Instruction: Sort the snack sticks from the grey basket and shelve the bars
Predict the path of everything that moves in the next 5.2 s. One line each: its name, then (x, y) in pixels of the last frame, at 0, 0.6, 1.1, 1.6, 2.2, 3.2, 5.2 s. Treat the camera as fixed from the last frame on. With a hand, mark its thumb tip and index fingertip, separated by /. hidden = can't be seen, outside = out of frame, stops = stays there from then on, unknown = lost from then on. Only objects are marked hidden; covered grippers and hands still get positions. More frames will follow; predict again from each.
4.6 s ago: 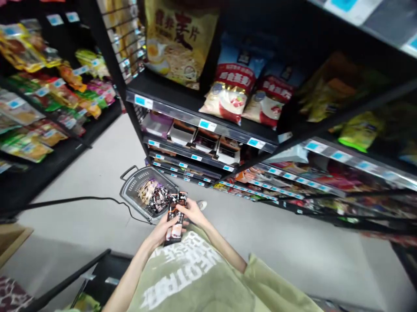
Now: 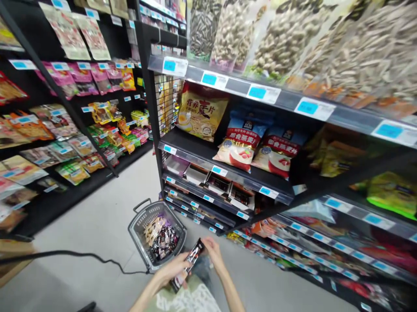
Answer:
black snack bar with pale pink end: (188, 264) (175, 263) (189, 246) (181, 248) (180, 253) (179, 253) (174, 271)
left hand: (194, 263)/(198, 255) (179, 264)/(179, 258) (177, 254)/(176, 247) (172, 256)/(168, 246) (168, 256)/(167, 252) (168, 254)/(165, 251) unknown
right hand: (202, 236)/(202, 240) (185, 246)/(182, 244) (201, 239)/(200, 244) (193, 245)/(194, 246) (192, 248)/(195, 247) unknown

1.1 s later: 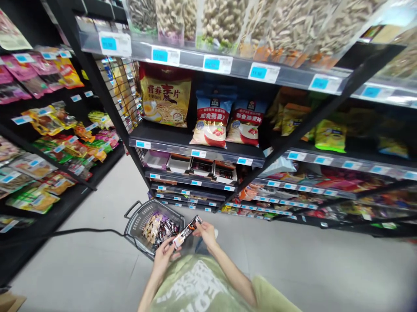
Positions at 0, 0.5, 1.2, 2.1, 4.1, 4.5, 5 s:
black snack bar with pale pink end: (186, 232) (179, 237) (179, 242) (179, 241) (178, 259) (195, 243) (228, 189)
left hand: (176, 243)/(174, 238) (172, 247)/(167, 239) (168, 248)/(167, 246) (168, 247)/(165, 245) unknown
right hand: (196, 222)/(196, 227) (190, 230)/(191, 231) (190, 233)/(192, 231) unknown

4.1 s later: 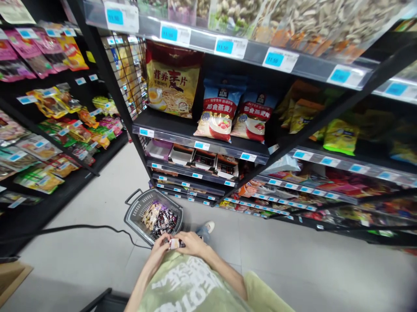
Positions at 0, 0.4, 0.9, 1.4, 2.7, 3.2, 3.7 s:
black snack bar with pale pink end: (175, 244) (192, 231) (228, 183) (229, 166) hidden hidden hidden
right hand: (177, 250)/(173, 240) (197, 238)/(192, 228) (225, 188)/(223, 183) (227, 169)/(226, 165) unknown

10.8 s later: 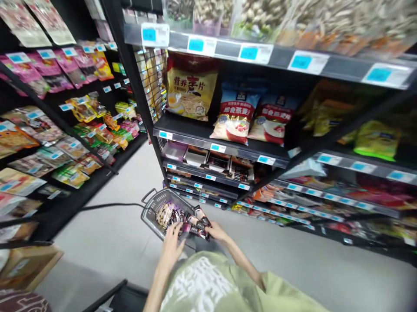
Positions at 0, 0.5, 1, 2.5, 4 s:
black snack bar with purple end: (193, 230) (199, 262) (245, 255) (245, 204) (230, 182)
black snack bar with pale pink end: (195, 221) (221, 227) (256, 234) (254, 192) (238, 184)
black snack bar with pale pink end: (203, 218) (229, 226) (265, 238) (261, 193) (244, 184)
left hand: (182, 239)/(183, 225) (199, 274)/(199, 268) (246, 268)/(239, 262) (245, 205)/(238, 213) (235, 187)/(231, 191)

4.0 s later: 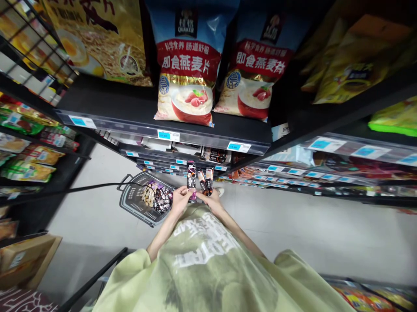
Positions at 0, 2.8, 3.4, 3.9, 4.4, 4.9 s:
black snack bar with purple end: (191, 181) (180, 148) (179, 149) (186, 151) stops
black snack bar with pale pink end: (202, 182) (237, 192) (223, 196) (220, 191) (215, 190) (209, 189)
black snack bar with pale pink end: (209, 181) (244, 191) (229, 192) (230, 188) (226, 187) (223, 185)
left hand: (195, 189)/(192, 193) (196, 151)/(193, 148) (193, 156)/(193, 151) (192, 160)/(192, 156) (193, 166)/(193, 161) (210, 199)/(210, 199)
right hand: (196, 193)/(200, 194) (234, 197)/(233, 201) (222, 193)/(223, 199) (218, 191)/(220, 190) unknown

